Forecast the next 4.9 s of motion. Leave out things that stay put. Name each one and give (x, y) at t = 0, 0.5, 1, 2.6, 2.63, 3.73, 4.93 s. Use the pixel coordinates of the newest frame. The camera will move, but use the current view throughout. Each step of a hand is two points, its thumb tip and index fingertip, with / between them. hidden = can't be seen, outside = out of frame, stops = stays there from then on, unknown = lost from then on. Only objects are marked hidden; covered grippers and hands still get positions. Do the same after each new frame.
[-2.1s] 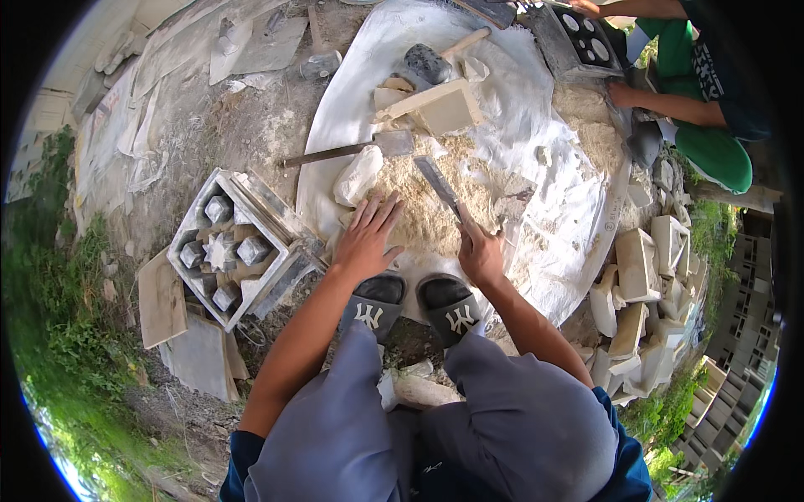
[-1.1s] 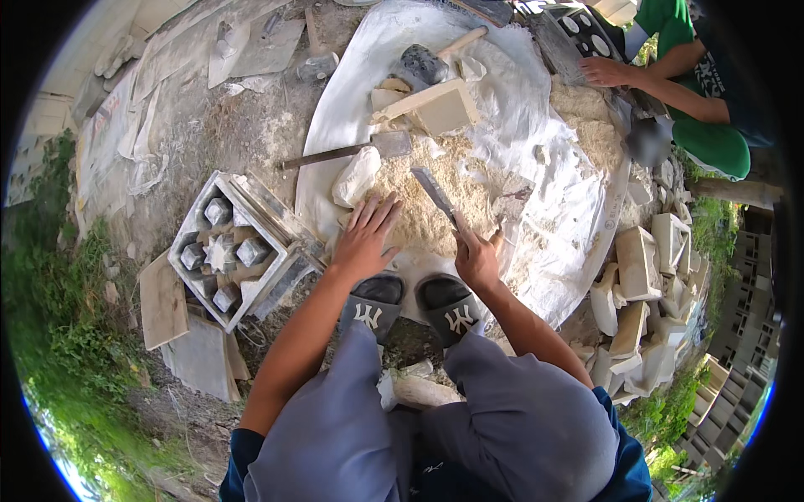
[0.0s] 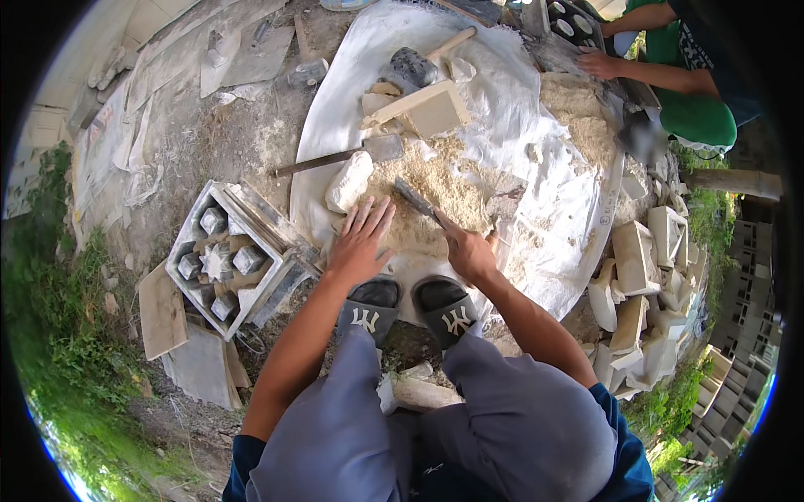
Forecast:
flat metal scraper with dark handle: (432, 213) (454, 202) (442, 206) (430, 205) (435, 201) (442, 198) (474, 195)
right hand: (451, 239)/(442, 212) (461, 232)/(455, 202) (457, 231)/(448, 202) (446, 230)/(438, 202) (446, 230)/(437, 202) (453, 224)/(449, 193) (486, 219)/(481, 191)

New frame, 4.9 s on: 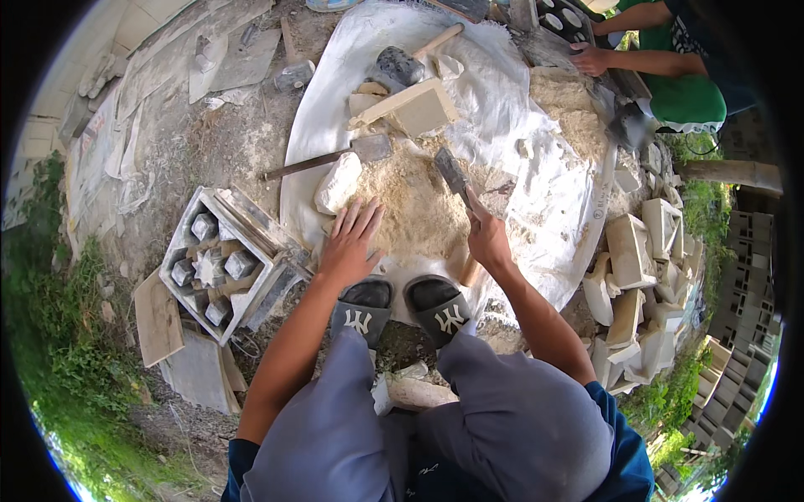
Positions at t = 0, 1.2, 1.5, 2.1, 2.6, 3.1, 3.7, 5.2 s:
flat metal scraper with dark handle: (462, 192) (428, 200) (427, 206) (424, 213) (425, 206) (427, 210) (423, 214) (436, 249)
right hand: (474, 216)/(469, 188) (436, 209)/(429, 226) (436, 214)/(435, 226) (428, 230)/(440, 244) (432, 223)/(444, 239) (436, 222)/(446, 235) (429, 229)/(442, 243) (443, 259)/(456, 273)

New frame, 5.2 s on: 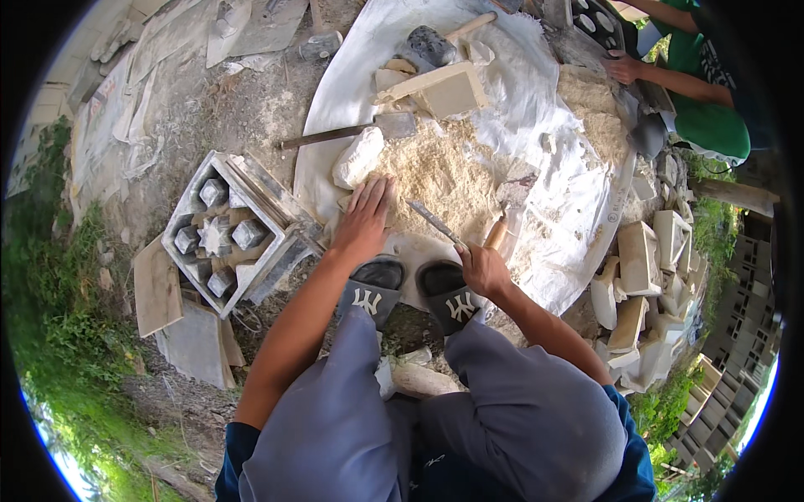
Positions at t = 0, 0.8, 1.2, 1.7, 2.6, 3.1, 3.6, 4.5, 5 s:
flat metal scraper with dark handle: (451, 235) (445, 238) (442, 243) (453, 233) (455, 217) (447, 217) (454, 224) (473, 186) (456, 176)
right hand: (458, 246)/(469, 261) (456, 254)/(468, 268) (453, 254)/(467, 268) (462, 246)/(473, 262) (463, 229)/(471, 245) (456, 231)/(467, 248) (460, 236)/(466, 251) (473, 207)/(472, 225) (461, 192)/(469, 212)

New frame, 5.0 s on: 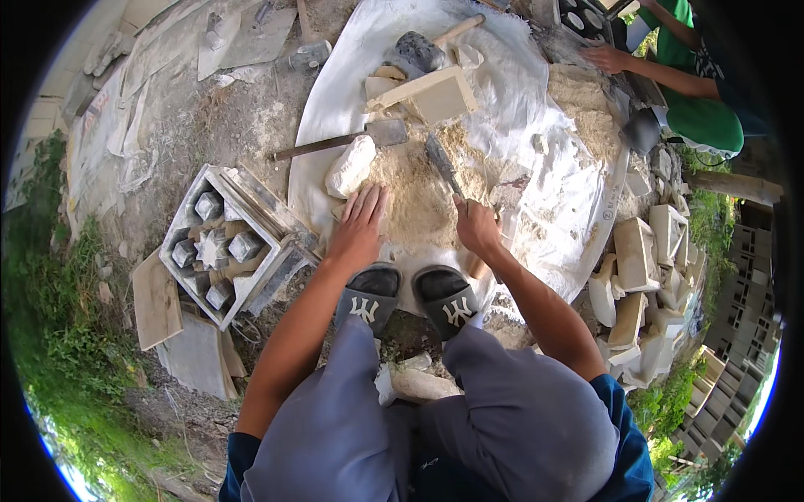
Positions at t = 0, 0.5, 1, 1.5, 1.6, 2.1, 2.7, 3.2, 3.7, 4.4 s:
flat metal scraper with dark handle: (451, 179) (452, 183) (449, 192) (440, 200) (440, 197) (461, 185) (465, 181) (476, 188) (468, 153) (483, 169)
right hand: (457, 196)/(465, 215) (464, 211)/(466, 180) (456, 224)/(452, 198) (454, 222)/(452, 197) (453, 224)/(450, 200) (469, 212)/(477, 194) (476, 211)/(478, 189) (480, 215)/(485, 197) (476, 178)/(477, 161) (485, 197)/(490, 182)

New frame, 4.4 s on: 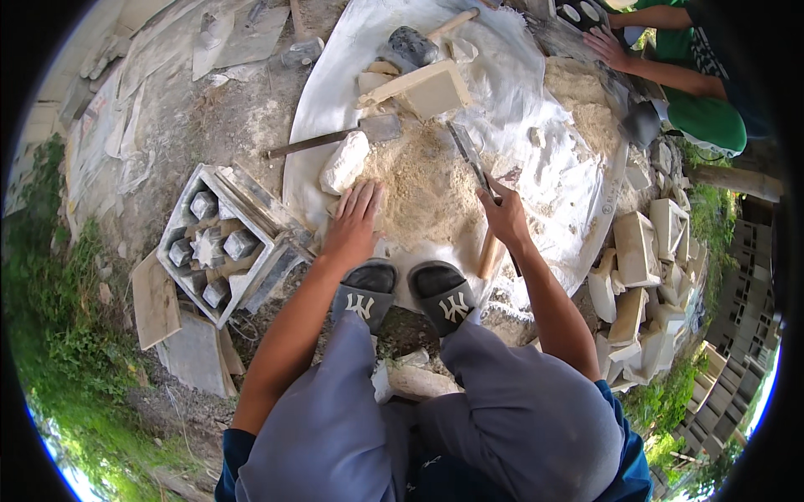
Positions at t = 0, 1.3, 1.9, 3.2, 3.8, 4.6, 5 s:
flat metal scraper with dark handle: (476, 164) (439, 167) (432, 188) (430, 173) (427, 180) (434, 177) (437, 186)
right hand: (479, 192)/(484, 177) (448, 197)/(449, 186) (446, 202)/(445, 193) (444, 192)/(445, 186) (442, 194)/(444, 189) (447, 194)/(448, 209) (445, 206)/(440, 200)

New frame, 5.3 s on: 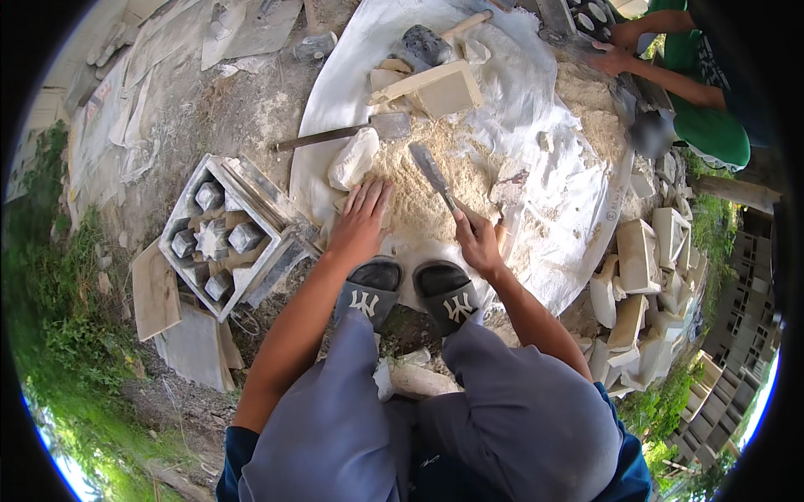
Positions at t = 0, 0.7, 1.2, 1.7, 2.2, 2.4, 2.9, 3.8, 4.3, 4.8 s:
flat metal scraper with dark handle: (443, 191) (434, 187) (440, 194) (459, 190) (451, 190) (457, 194) (489, 192) (451, 181) (434, 183) (433, 189)
right hand: (455, 210)/(450, 199) (445, 212)/(441, 192) (455, 213)/(452, 196) (464, 212)/(456, 198) (460, 209)/(457, 195) (464, 214)/(459, 202) (497, 213)/(492, 200) (460, 205)/(455, 190) (448, 205)/(444, 191) (447, 206)/(444, 194)

